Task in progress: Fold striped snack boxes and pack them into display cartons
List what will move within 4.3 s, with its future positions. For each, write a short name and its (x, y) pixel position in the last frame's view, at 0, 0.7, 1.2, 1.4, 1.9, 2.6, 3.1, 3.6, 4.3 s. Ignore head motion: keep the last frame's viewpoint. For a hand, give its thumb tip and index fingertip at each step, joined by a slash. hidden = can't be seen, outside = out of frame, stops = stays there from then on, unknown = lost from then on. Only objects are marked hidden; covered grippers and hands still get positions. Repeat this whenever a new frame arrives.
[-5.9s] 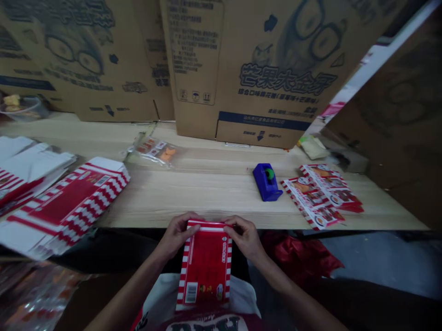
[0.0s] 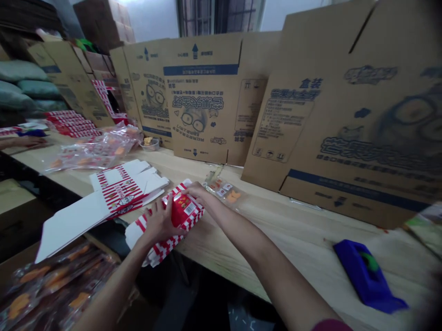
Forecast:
red and white striped snack box: (173, 213) (261, 288) outside outside outside outside outside outside (252, 317)
left hand: (182, 227)/(170, 196) (258, 285)/(248, 268) (269, 292)/(260, 260) (268, 293)/(263, 266) (265, 281)/(262, 276) (269, 284)/(264, 286) (271, 299)/(271, 294) (274, 290)/(274, 287) (278, 269)/(273, 272)
right hand: (180, 185)/(184, 189) (284, 286)/(279, 282) (311, 318)/(307, 292) (308, 303)/(301, 285) (302, 300)/(294, 294) (300, 299)/(303, 303) (308, 328)/(300, 308) (396, 292)/(395, 295) unknown

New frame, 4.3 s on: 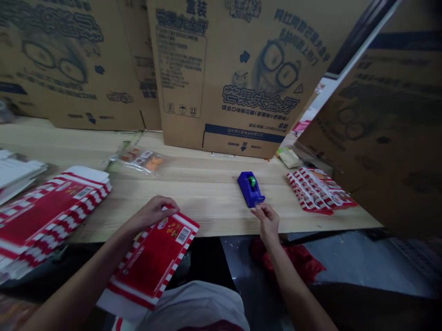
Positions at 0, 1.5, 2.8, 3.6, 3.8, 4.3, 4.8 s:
red and white striped snack box: (153, 257) (147, 220) (145, 224) (151, 222) (151, 223) (151, 224) (162, 220)
clear plastic snack pouch: (142, 160) (145, 154) (198, 199) (202, 202) (205, 202) (200, 204) hidden
left hand: (180, 211)/(179, 215) (144, 254)/(162, 203) (163, 236)/(157, 202) (169, 236)/(166, 201) (169, 236)/(166, 201) (169, 240)/(165, 204) (178, 235)/(176, 200)

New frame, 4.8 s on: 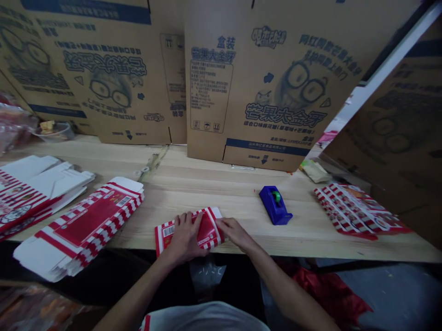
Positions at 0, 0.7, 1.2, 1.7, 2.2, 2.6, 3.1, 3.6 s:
red and white striped snack box: (189, 233) (209, 289) (206, 293) (203, 294) (202, 297) (218, 291) (238, 284) (239, 283)
left hand: (204, 250)/(201, 212) (198, 258)/(197, 237) (194, 249)/(194, 239) (191, 249)/(192, 249) (193, 251)/(194, 255) (220, 252)/(215, 251) (235, 245)/(230, 250) (236, 244)/(231, 246)
right hand: (221, 219)/(223, 226) (230, 250)/(228, 239) (220, 248)/(222, 246) (217, 245)/(216, 244) (218, 250)/(217, 251) (233, 258)/(233, 256) (288, 209)/(286, 213) (295, 219)/(291, 222)

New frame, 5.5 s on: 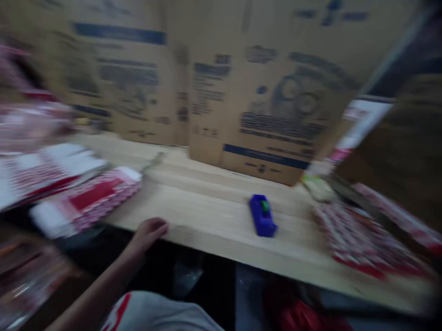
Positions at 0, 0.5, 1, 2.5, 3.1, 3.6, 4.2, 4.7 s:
red and white striped snack box: (90, 196) (86, 196) (82, 197) (129, 229) (145, 241) (161, 245) (147, 276) (143, 280)

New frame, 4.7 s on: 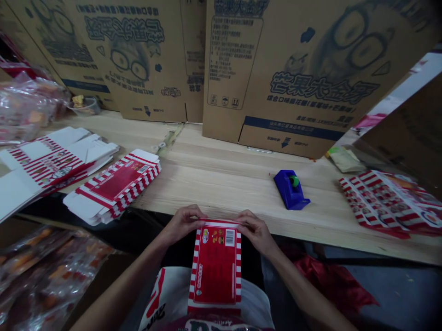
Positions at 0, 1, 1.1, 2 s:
red and white striped snack box: (216, 265) (214, 259) (214, 259) (233, 245)
left hand: (206, 222)/(206, 220) (207, 219)/(204, 219) (207, 219)/(204, 221) (231, 204)/(225, 200)
right hand: (237, 226)/(233, 222) (235, 222)/(235, 221) (234, 223)/(234, 224) (308, 194)/(309, 197)

